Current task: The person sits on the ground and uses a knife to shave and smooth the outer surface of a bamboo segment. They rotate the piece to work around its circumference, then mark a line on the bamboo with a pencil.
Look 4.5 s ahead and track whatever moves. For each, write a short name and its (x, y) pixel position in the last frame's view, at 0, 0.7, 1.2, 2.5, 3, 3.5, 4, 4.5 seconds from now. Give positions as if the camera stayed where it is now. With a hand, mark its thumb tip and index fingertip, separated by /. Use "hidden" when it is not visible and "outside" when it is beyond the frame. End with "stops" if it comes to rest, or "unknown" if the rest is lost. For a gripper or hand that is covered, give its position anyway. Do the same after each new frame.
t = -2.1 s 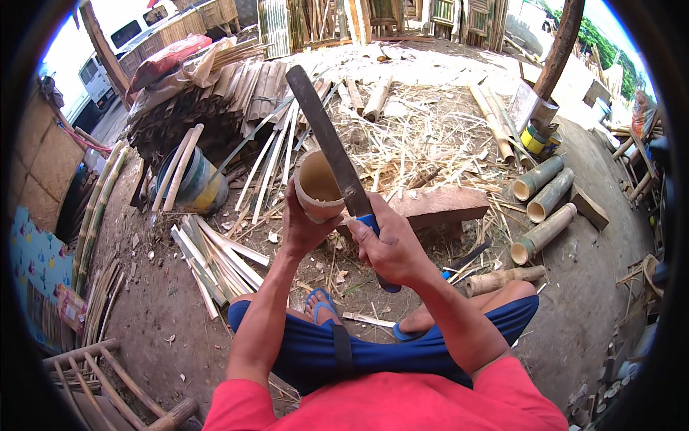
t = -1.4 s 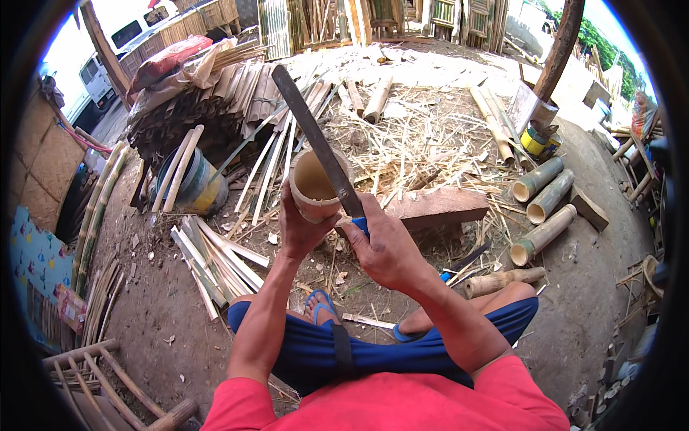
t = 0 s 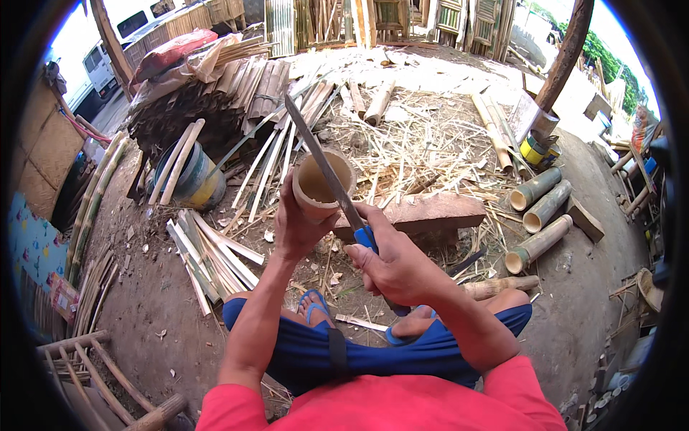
long hollow bamboo segment: (322, 190) (307, 194) (304, 186) (312, 173) (335, 190) (324, 190) (304, 164) (304, 147)
long knife with blue handle: (340, 194) (325, 173) (325, 164) (319, 153) (331, 189) (332, 165) (316, 120) (315, 104)
left hand: (335, 207)/(288, 166) (316, 225)/(290, 166) (316, 217)/(286, 156) (331, 202)/(281, 160) (342, 219)/(305, 166) (335, 222)/(299, 168) (324, 202)/(275, 151) (323, 188)/(272, 137)
right hand: (352, 232)/(358, 207) (340, 233)/(341, 209) (337, 219)/(337, 201) (327, 216)/(337, 199) (344, 241)/(348, 207) (349, 236)/(353, 199) (336, 213)/(348, 190) (335, 190)/(344, 171)

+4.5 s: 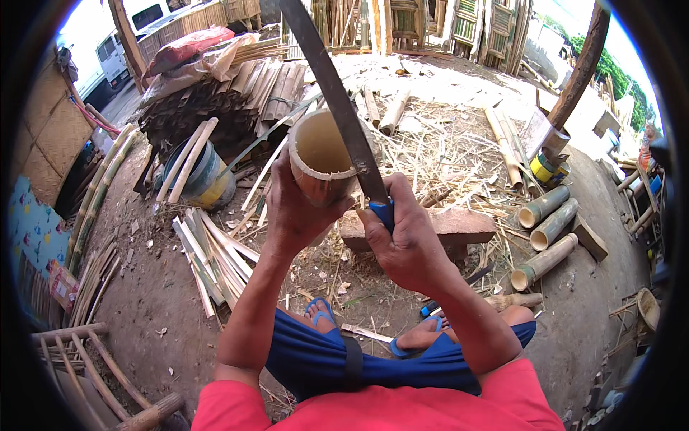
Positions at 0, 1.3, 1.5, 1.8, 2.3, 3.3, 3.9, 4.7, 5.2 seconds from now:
long hollow bamboo segment: (327, 164) (326, 203) (317, 174) (324, 196) (325, 190) (323, 204) (320, 188) (326, 185) (333, 187)
long knife with blue handle: (347, 124) (336, 182) (339, 138) (339, 169) (334, 163) (341, 185) (344, 161) (344, 169) (349, 163)
left hand: (344, 207)/(295, 151) (335, 236)/(309, 171) (325, 221)/(295, 154) (340, 219)/(306, 173) (346, 211)/(301, 168) (333, 234)/(310, 181) (334, 226)/(300, 163) (347, 207)/(296, 157) (347, 213)/(306, 164)
right hand: (363, 215)/(372, 195) (357, 248)/(356, 215) (366, 236)/(372, 204) (351, 224)/(361, 211) (348, 218)/(358, 206) (364, 248)/(362, 211) (365, 237)/(368, 205) (351, 215)/(360, 206) (367, 233)/(374, 216)

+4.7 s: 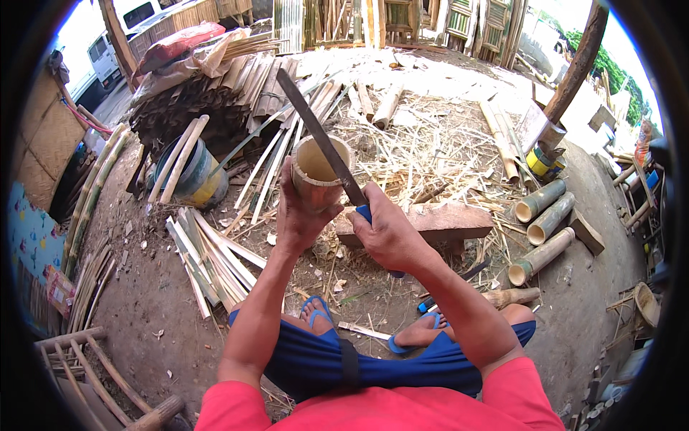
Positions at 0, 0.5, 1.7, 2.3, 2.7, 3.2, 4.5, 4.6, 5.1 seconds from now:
long hollow bamboo segment: (320, 183) (327, 184) (316, 169) (318, 186) (320, 200) stops
long knife with blue handle: (338, 167) (343, 161) (354, 134) (314, 182) (333, 184) (327, 190) (337, 153) (336, 167) (335, 187)
left hand: (342, 205)/(288, 154) (342, 211)/(298, 161) (319, 216)/(284, 144) (344, 209)/(287, 169) (329, 233)/(297, 172) (326, 237)/(297, 174) (322, 230)/(292, 174) (326, 233)/(298, 175) (325, 236)/(298, 177)
right hand: (346, 215)/(356, 205) (363, 234)/(370, 215) (361, 225)/(375, 208) (351, 229)/(356, 212) (350, 252)/(352, 212) (346, 257)/(350, 218) (354, 243)/(356, 195) (353, 245)/(356, 200) (350, 251)/(349, 224)

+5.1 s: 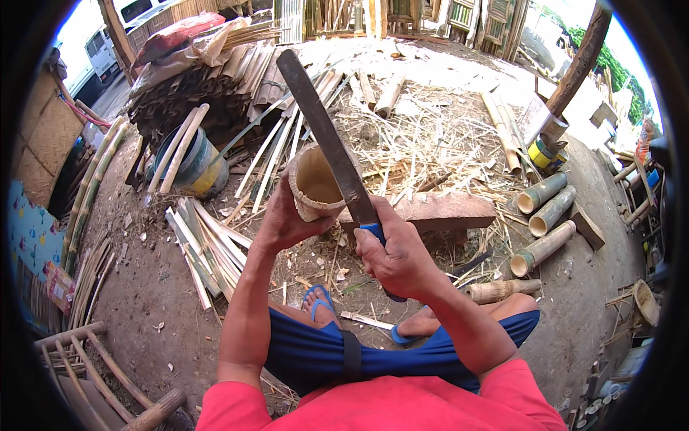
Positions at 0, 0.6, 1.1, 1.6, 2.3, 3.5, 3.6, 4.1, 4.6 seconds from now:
long hollow bamboo segment: (321, 186) (322, 175) (324, 169) (314, 187) (320, 177) (374, 228) (372, 232) (366, 229) (348, 230)
long knife with blue handle: (342, 170) (336, 151) (312, 166) (333, 160) (337, 152) (450, 213) (439, 219) (435, 275) (435, 275)
left hand: (330, 222)/(303, 162) (336, 202)/(293, 141) (344, 191)/(289, 155) (324, 218)/(290, 160) (331, 209)/(288, 139) (385, 236)/(388, 189) (383, 238)/(386, 196) (382, 229)/(385, 205) (373, 200)/(367, 183)
right hand: (358, 235)/(356, 208) (349, 209)/(363, 199) (342, 223)/(349, 199) (356, 242)/(358, 198) (353, 225)/(357, 196) (439, 245)/(462, 222) (430, 252)/(452, 230) (430, 284)/(428, 282) (404, 286)/(400, 284)

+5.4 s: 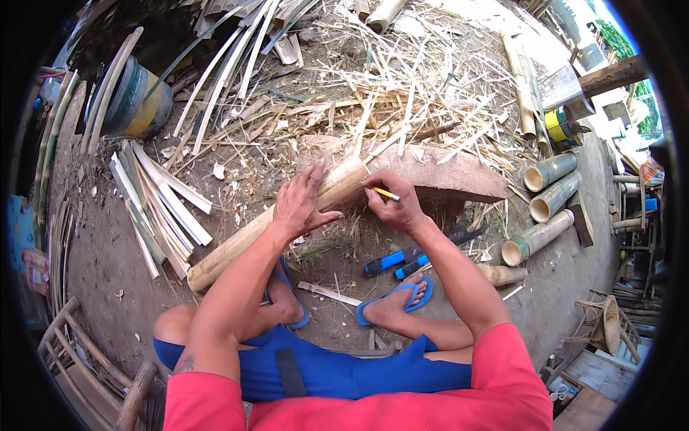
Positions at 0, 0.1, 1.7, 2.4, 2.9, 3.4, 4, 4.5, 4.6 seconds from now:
long hollow bamboo segment: (278, 223) (277, 224) (276, 214) (271, 202) (273, 199) (273, 201) (271, 208) stops
short yellow pencil: (384, 193) (375, 190) (363, 189) (364, 179) (358, 179) (370, 175) (361, 182) (363, 180) (359, 177)
left hand: (337, 214)/(319, 158) (340, 218)/(322, 165) (343, 201)/(321, 157) (335, 187)/(313, 145) (333, 186)/(312, 147) (331, 191)/(319, 151) (330, 200)/(313, 151) stops
right hand: (375, 190)/(374, 182) (363, 190)/(366, 184) (352, 182)/(354, 180) (351, 174)/(354, 170) (347, 170)/(351, 171) (351, 171)/(354, 166) (349, 179)/(352, 175) stops

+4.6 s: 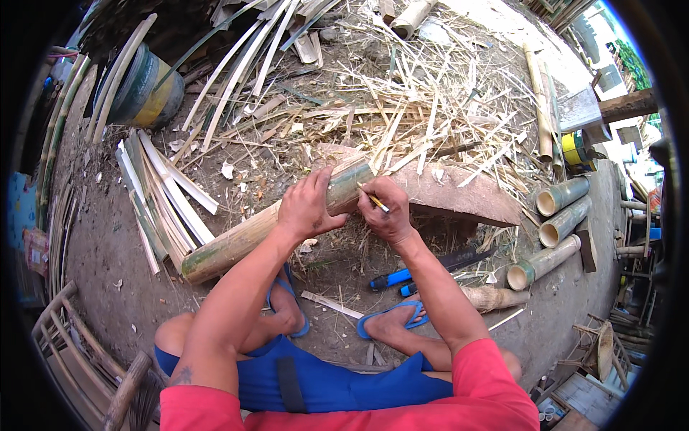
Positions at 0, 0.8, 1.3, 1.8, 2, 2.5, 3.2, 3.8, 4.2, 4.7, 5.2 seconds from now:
short yellow pencil: (375, 199) (371, 197) (375, 193) (381, 201) (371, 194) (371, 200) (369, 198) (368, 197) (368, 198) (388, 180) (383, 190)
left hand: (341, 217)/(327, 167) (333, 205)/(322, 158) (333, 207)/(320, 155) (337, 214)/(324, 159) (339, 215)/(326, 160) (338, 214)/(326, 161) (335, 208)/(321, 156) (333, 205)/(321, 155) (333, 204)/(320, 155) (333, 204)/(323, 158) (334, 221)/(328, 169)
right hand: (364, 195)/(370, 196) (360, 189)/(363, 188) (359, 187)/(363, 183) (366, 196)/(372, 191) (359, 188)/(363, 185) (359, 191)/(363, 194) (356, 192)/(358, 188) (358, 187)/(362, 189) (358, 189)/(364, 190) (370, 169)/(373, 167) (362, 187)/(361, 183)

